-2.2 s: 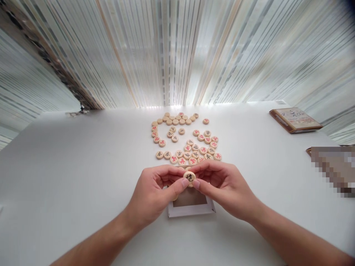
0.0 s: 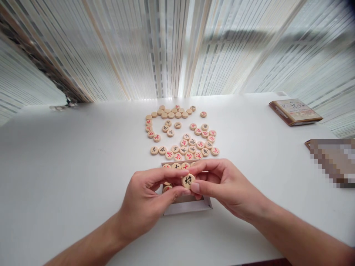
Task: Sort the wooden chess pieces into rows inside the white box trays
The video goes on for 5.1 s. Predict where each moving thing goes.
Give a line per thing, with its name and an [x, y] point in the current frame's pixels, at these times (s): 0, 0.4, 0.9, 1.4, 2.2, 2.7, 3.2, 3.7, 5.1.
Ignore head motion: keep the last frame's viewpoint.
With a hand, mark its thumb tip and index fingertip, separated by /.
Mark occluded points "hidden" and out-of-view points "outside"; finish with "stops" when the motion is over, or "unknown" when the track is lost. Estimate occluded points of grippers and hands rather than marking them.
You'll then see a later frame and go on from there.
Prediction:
wooden chess piece with black cannon character: [188, 180] [192, 182] [190, 181] [187, 176] [187, 174] [188, 175] [189, 179] [191, 184] [192, 186]
left hand: [190, 188]/[191, 174] [187, 188]/[194, 174] [188, 190]/[196, 176] [185, 183]/[189, 168] [187, 177]/[189, 166] [184, 180]/[190, 170] [186, 186]/[191, 169] [194, 194]/[198, 183] [192, 196]/[201, 180]
right hand: [189, 191]/[185, 177] [187, 209]/[194, 183] [185, 192]/[186, 187] [186, 186]/[184, 169] [187, 183]/[185, 168] [189, 177]/[185, 182] [187, 189]/[190, 188] [184, 194]/[195, 191] [185, 196]/[195, 191]

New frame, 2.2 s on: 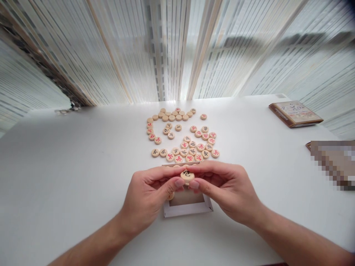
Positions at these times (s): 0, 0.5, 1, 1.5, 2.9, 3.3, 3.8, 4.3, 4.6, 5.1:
wooden chess piece with black cannon character: [187, 176] [188, 178] [189, 181] [191, 186] [192, 188] [192, 187] [192, 188] [189, 179] [190, 184] [183, 194]
left hand: [187, 179]/[189, 168] [184, 182]/[190, 172] [187, 188]/[191, 172] [194, 196]/[198, 186] [192, 198]/[201, 182] [190, 197]/[194, 181] [190, 196]/[197, 182] [183, 184]/[189, 173] [182, 185]/[192, 187] [161, 162]/[168, 159]
right hand: [187, 185]/[185, 170] [188, 179]/[185, 184] [187, 191]/[190, 191] [184, 196]/[195, 193] [186, 197]/[195, 193] [188, 207]/[192, 192] [189, 211]/[193, 192] [185, 193]/[182, 182] [185, 196]/[180, 182] [187, 199]/[182, 195]

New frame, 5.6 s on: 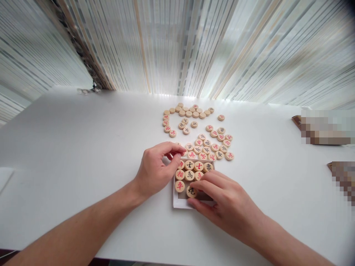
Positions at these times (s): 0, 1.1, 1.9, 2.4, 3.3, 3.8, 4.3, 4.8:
wooden chess piece with black cannon character: [207, 143] [207, 143] [207, 143] [209, 144] [213, 147] [211, 176] [203, 178] [204, 176]
left hand: [180, 154]/[186, 152] [179, 155]/[186, 154] [174, 146]/[178, 144] [170, 140]/[173, 138] [184, 156]/[187, 155] [205, 178]/[205, 175] [206, 182]/[209, 181] [200, 175]/[209, 174]
right hand: [193, 195]/[192, 194] [196, 191]/[190, 194] [210, 175]/[204, 179] [213, 140]/[213, 144] [209, 146]/[205, 143] unknown

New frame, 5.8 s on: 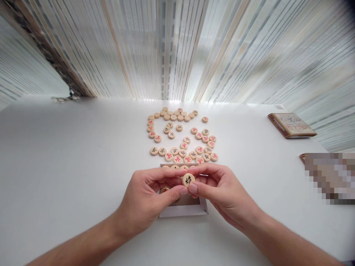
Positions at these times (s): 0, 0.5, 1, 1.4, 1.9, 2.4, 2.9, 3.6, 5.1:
wooden chess piece with black cannon character: [188, 180] [190, 187] [189, 183] [193, 189] [192, 187] [190, 185] [188, 180] [189, 180] [190, 184]
left hand: [189, 189]/[192, 172] [192, 195]/[206, 182] [188, 191]/[198, 177] [189, 195]/[206, 185] [189, 195]/[204, 183] [185, 192]/[198, 177] [180, 185]/[191, 176] [184, 188]/[190, 172] [187, 190]/[194, 177]
right hand: [186, 193]/[185, 175] [184, 199]/[189, 190] [186, 199]/[183, 183] [183, 206]/[190, 193] [186, 200]/[188, 192] [191, 197]/[181, 178] [191, 185]/[183, 176] [190, 183]/[187, 168] [185, 204]/[189, 190]

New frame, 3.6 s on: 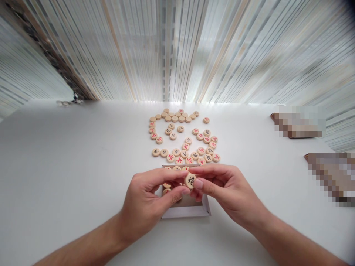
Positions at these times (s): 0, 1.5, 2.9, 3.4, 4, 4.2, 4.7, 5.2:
wooden chess piece with black cannon character: [190, 181] [191, 185] [191, 185] [189, 190] [179, 196] stops
left hand: [186, 189]/[191, 173] [189, 191]/[196, 177] [183, 187]/[191, 185] [169, 168]/[176, 169] [167, 165]/[173, 165] stops
right hand: [192, 183]/[188, 169] [186, 205]/[191, 190] [185, 199]/[182, 178] [192, 195]/[187, 189] [184, 201]/[176, 197] [184, 201]/[177, 196] [183, 199]/[178, 198] [183, 199]/[178, 198]

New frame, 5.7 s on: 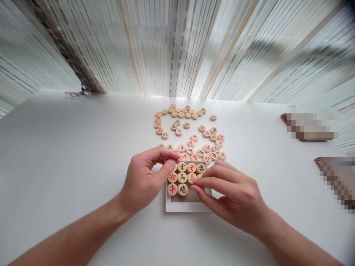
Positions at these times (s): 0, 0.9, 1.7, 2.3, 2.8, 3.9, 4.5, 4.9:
wooden chess piece with red cannon character: [213, 137] [213, 137] [213, 137] [213, 137] [213, 137] [207, 153] [196, 166] [196, 177]
left hand: [175, 160]/[180, 160] [165, 146]/[173, 153] [169, 133]/[173, 138] [164, 130]/[169, 133] [164, 130]/[167, 135] [199, 147]/[203, 149] [198, 163]/[205, 169] [198, 177]/[205, 182]
right hand: [197, 185]/[193, 188] [217, 150]/[213, 157] [222, 132]/[217, 135] [224, 135]/[218, 138] [225, 130]/[220, 133] [201, 156]/[209, 152] [197, 169]/[197, 167] [193, 188]/[202, 179]

